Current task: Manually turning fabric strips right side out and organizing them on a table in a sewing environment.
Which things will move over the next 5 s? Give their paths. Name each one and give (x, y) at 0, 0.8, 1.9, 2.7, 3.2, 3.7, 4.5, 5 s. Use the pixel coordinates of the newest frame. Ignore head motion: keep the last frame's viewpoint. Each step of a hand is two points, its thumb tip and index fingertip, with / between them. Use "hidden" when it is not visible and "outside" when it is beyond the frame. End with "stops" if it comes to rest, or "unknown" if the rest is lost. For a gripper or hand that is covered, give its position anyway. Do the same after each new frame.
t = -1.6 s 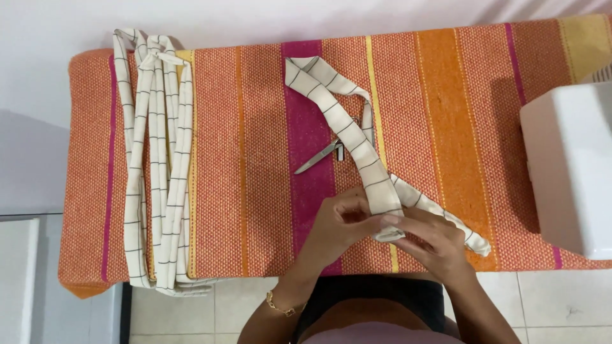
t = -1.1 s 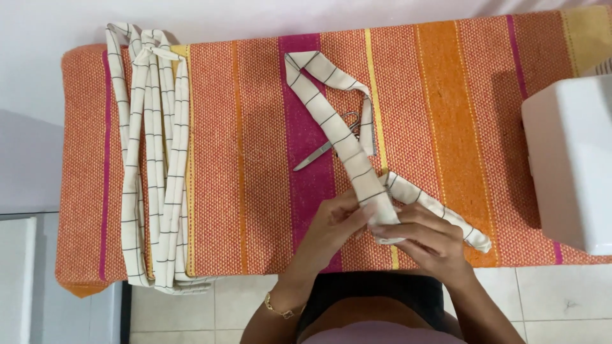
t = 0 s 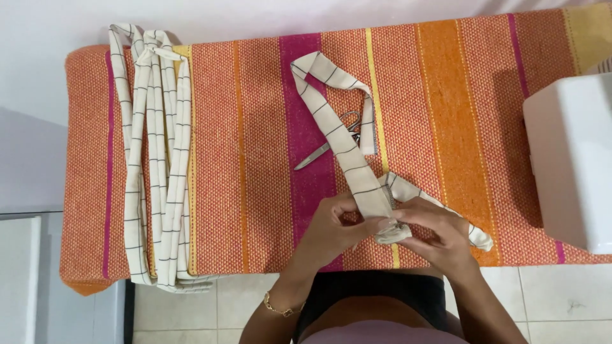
cream checked fabric strip: (365, 186) (372, 185) (361, 176) (295, 134) (289, 135) (278, 136) (363, 180) (364, 205)
left hand: (389, 223)/(388, 215) (382, 221)/(377, 218) (377, 188)/(372, 191) (198, 79)/(190, 66) (200, 81)/(200, 70) (166, 88)/(167, 84) (365, 194)/(367, 192) (370, 238)/(384, 222)
right hand: (390, 240)/(393, 219) (387, 236)/(392, 222) (378, 218)/(381, 233) (427, 248)/(426, 250) (438, 211)/(444, 194) (387, 212)/(390, 207) (368, 218)/(380, 189) (377, 240)/(377, 223)

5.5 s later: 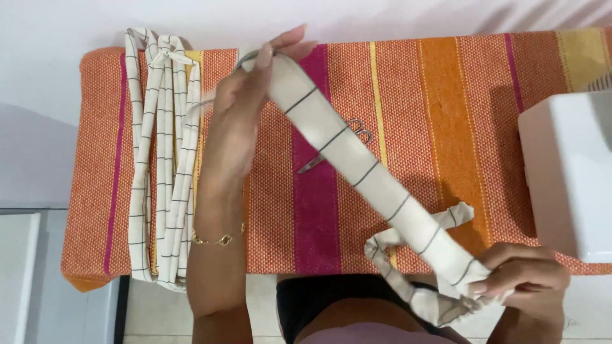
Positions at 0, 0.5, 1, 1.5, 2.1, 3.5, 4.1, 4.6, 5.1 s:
cream checked fabric strip: (382, 191) (403, 212) (394, 224) (394, 215) (391, 217) (386, 215) (384, 213) (386, 212) (392, 210)
left hand: (271, 64)/(303, 62) (398, 220)/(404, 223) (395, 239)/(394, 243) (404, 237)/(407, 227) (398, 234)/(394, 237) (396, 238)/(401, 221) (388, 230)/(392, 226) (378, 225)/(385, 227) (387, 207)/(390, 196)
right hand: (478, 295)/(476, 287) (410, 243)/(415, 229) (400, 257)/(398, 234) (403, 264)/(407, 245) (402, 264)/(401, 250) (401, 253)/(405, 230) (396, 250)/(398, 237) (403, 244)/(396, 235) (398, 237)/(382, 215)

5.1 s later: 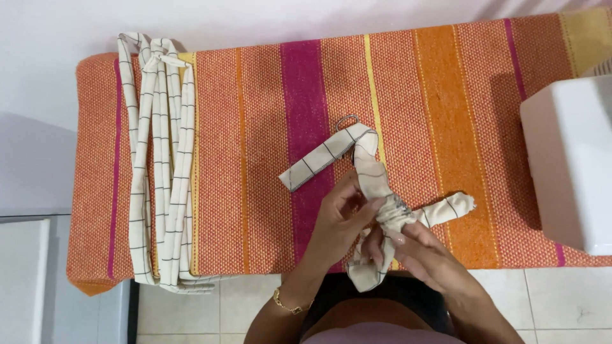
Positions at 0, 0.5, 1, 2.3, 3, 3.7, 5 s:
cream checked fabric strip: (387, 205) (378, 197) (316, 149) (379, 182) (384, 193) (380, 201) (369, 204)
left hand: (381, 203)/(385, 191) (354, 176)/(362, 152) (224, 110)/(223, 81) (387, 199)/(387, 200) (385, 214)/(372, 218) (388, 218)/(377, 222) (369, 213)/(369, 214)
right hand: (394, 233)/(378, 211) (381, 220)/(374, 227) (433, 228)/(427, 225) (392, 206)/(387, 198) (395, 225)/(392, 216) (390, 230)/(397, 209) (379, 242)/(382, 225)

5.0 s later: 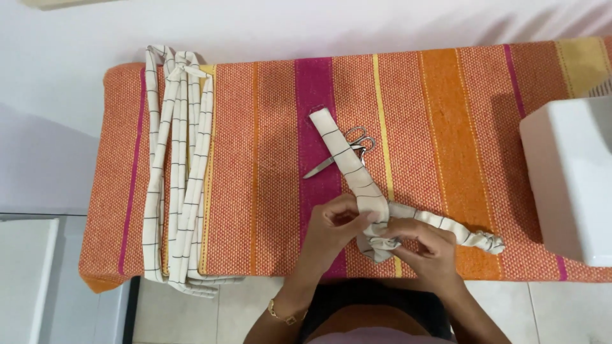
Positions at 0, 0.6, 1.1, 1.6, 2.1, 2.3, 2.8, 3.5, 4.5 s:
cream checked fabric strip: (375, 208) (382, 215) (374, 214) (375, 216) (375, 211) (376, 213) (382, 207) (333, 170) (344, 171)
left hand: (375, 216)/(375, 216) (369, 227)/(384, 223) (382, 229)/(385, 217) (377, 216)/(381, 205) (375, 232)/(386, 224) (370, 216)/(377, 201) (366, 196)/(367, 186) (239, 128)/(233, 110) (281, 102)/(297, 114)
right hand: (383, 246)/(386, 230) (389, 239)/(386, 223) (391, 243)/(390, 221) (389, 243)/(385, 233) (389, 242)/(385, 224) (390, 242)/(389, 227) (383, 228)/(377, 242) (431, 238)/(423, 237) (405, 247)/(411, 257)

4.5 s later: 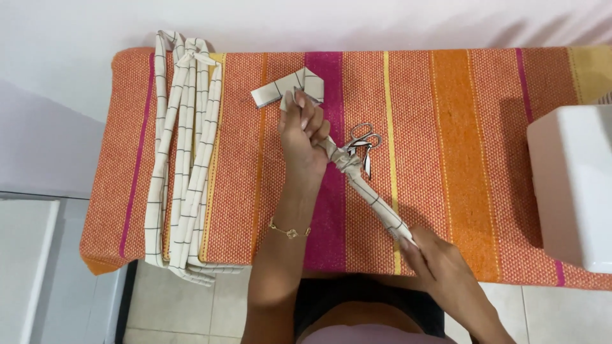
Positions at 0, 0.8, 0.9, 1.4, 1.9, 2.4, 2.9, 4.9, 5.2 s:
cream checked fabric strip: (349, 166) (345, 164) (351, 158) (337, 178) (332, 195) (335, 198) (327, 198) (384, 191) (399, 199)
left hand: (291, 94)/(306, 106) (259, 73)/(267, 76) (276, 76)/(288, 89) (412, 221)/(438, 201) (420, 214)/(438, 204) (416, 219)/(425, 211) (411, 238)/(406, 242) (352, 206)/(350, 185) (330, 215)/(338, 206)
right hand: (405, 245)/(411, 255) (427, 265)/(426, 252) (434, 257)/(444, 239) (445, 236)/(459, 214) (455, 237)/(462, 221) (478, 235)/(489, 218) (449, 255)/(463, 248) (503, 206)/(501, 206) (338, 196)/(342, 176)

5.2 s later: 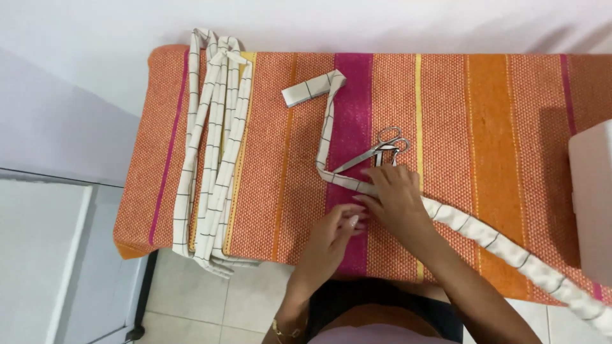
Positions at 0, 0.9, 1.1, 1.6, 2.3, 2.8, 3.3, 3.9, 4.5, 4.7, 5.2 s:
cream checked fabric strip: (426, 206) (382, 225) (392, 234) (416, 236) (408, 240) (394, 239) (418, 234) (412, 232) (413, 230) (408, 232) (409, 226)
left hand: (355, 217)/(362, 209) (342, 128)/(353, 111) (385, 134)/(405, 126) (417, 151)/(418, 148) (418, 204)/(427, 195) (405, 204)/(404, 205) (408, 232)/(412, 230) (415, 218)/(407, 218) (409, 226)/(420, 220) (406, 216)/(409, 215) (410, 211)/(410, 211)
right hand: (362, 199)/(368, 179) (388, 239)/(390, 237) (385, 223)/(388, 186) (411, 195)/(450, 161) (417, 208)/(416, 197) (403, 232)/(412, 216) (411, 244)/(413, 223) (409, 244)/(411, 232) (413, 247)/(416, 227) (407, 251)/(412, 235) (406, 245)/(412, 232)

